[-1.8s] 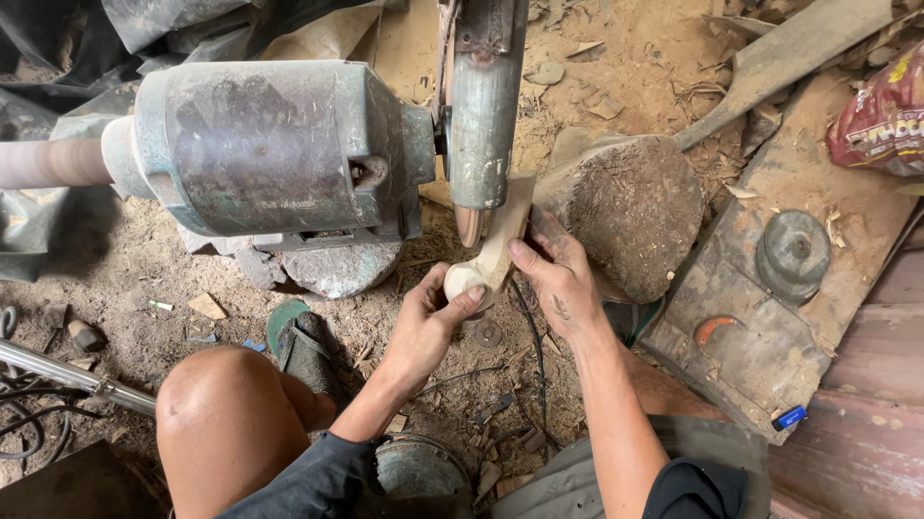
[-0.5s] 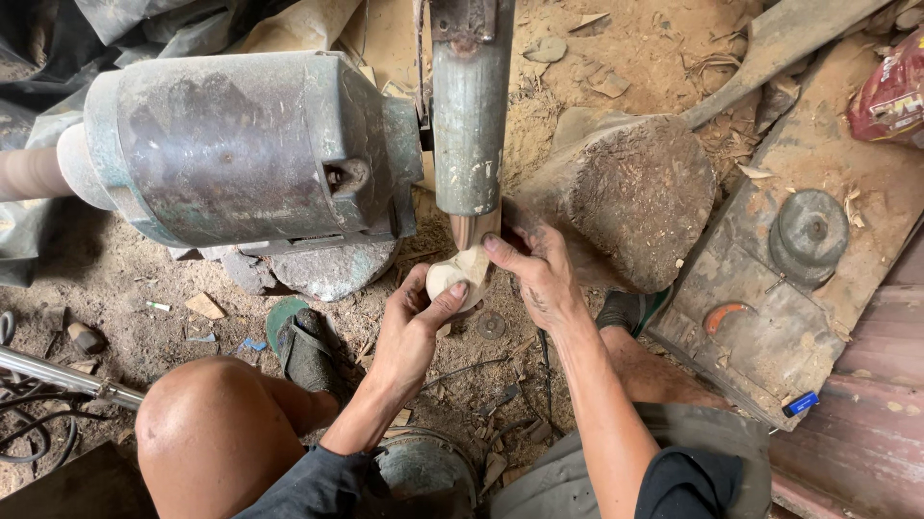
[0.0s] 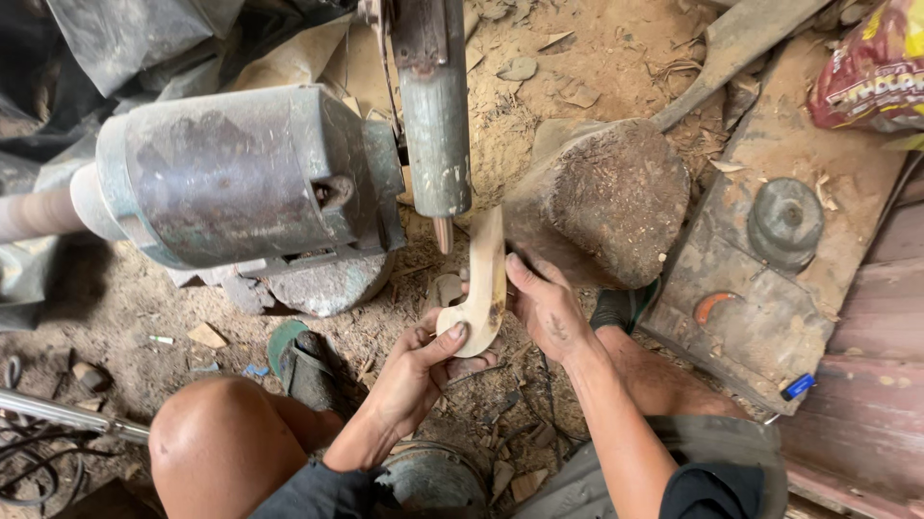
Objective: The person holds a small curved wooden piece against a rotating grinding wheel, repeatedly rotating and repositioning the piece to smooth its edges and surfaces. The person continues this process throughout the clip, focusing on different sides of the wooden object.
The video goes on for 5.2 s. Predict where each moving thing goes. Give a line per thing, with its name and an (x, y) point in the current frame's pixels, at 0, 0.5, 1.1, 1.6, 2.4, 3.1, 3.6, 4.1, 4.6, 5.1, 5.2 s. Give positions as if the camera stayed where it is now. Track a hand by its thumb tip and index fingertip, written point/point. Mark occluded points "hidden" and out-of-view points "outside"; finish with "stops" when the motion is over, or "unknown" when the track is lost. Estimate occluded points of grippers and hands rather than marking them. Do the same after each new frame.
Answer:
curved wooden handle piece: (485, 284) (491, 268) (491, 249) (471, 247) (477, 236) (477, 240) (482, 235) (476, 240) (496, 248) (479, 241) (478, 240)
left hand: (459, 325)/(473, 316) (492, 334)/(493, 306) (514, 306)/(524, 316) (503, 281)/(509, 310) (498, 245)/(509, 272) (503, 261)/(512, 282) (500, 247)/(507, 265) (504, 265)/(511, 288) (527, 304)/(528, 312) (515, 275)/(525, 290) (512, 266)/(523, 283)
right hand: (505, 268)/(483, 251) (522, 257)/(507, 231) (511, 237)/(494, 216) (479, 219)/(474, 182) (481, 185)/(484, 152) (479, 194)/(481, 158) (494, 177)/(499, 149) (478, 201)/(483, 164) (513, 229)/(507, 198) (489, 214)/(474, 207) (487, 205)/(473, 197)

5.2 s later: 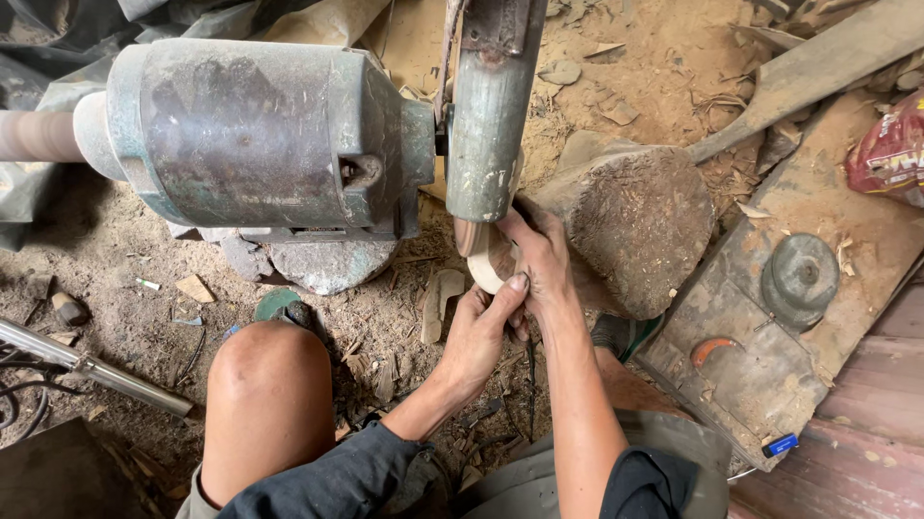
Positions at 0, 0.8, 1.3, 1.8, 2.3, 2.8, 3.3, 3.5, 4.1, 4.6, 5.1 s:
curved wooden handle piece: (488, 248) (511, 213) (519, 279) (501, 296) (530, 281) (519, 240) (515, 245) (516, 243) stops
left hand: (520, 281)/(528, 299) (514, 272)/(520, 289) (482, 322)/(497, 304) (501, 359)/(500, 315) (562, 302)/(561, 288) (549, 236)/(549, 220) (545, 238)/(549, 220) (543, 236)/(546, 220) stops
right hand: (503, 213)/(489, 201) (533, 196)/(517, 186) (532, 273)/(537, 235) (488, 323)/(510, 267) (539, 323)/(561, 283) (547, 252)/(540, 222) (547, 240)/(543, 220) (546, 242)/(543, 213) (546, 234)/(542, 221) (547, 236)/(538, 212) (546, 234)/(537, 209)

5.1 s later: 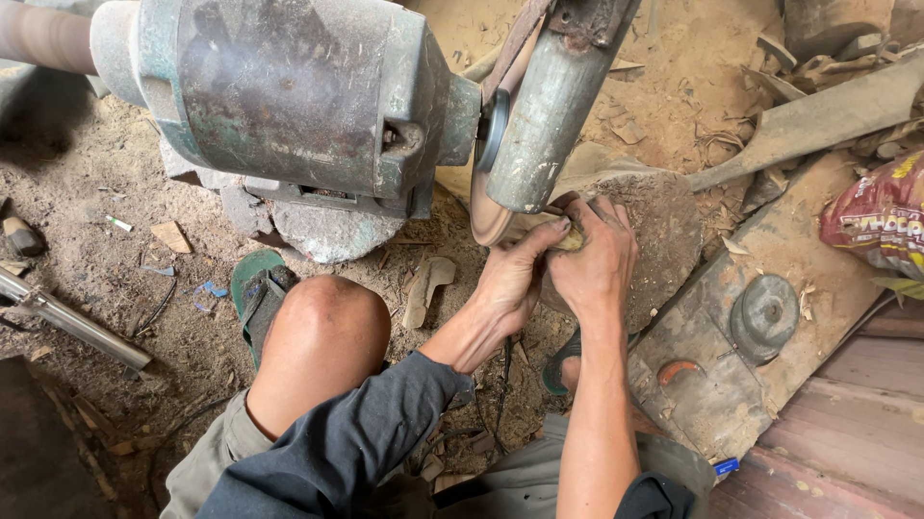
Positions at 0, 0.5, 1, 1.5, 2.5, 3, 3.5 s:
curved wooden handle piece: (536, 228) (535, 227) (537, 290) (538, 264) (492, 289) (476, 311) (472, 294)
left hand: (560, 228)/(559, 212) (562, 230)/(564, 207) (534, 268)/(553, 268) (566, 282)/(566, 271) (491, 318)/(482, 285) (471, 277)/(481, 279) (475, 265)/(485, 267)
right hand: (563, 229)/(557, 203) (567, 232)/(564, 210) (546, 300)/(530, 275) (550, 298)/(562, 259) (504, 298)/(496, 270) (509, 288)/(504, 248) (507, 272)/(502, 235)

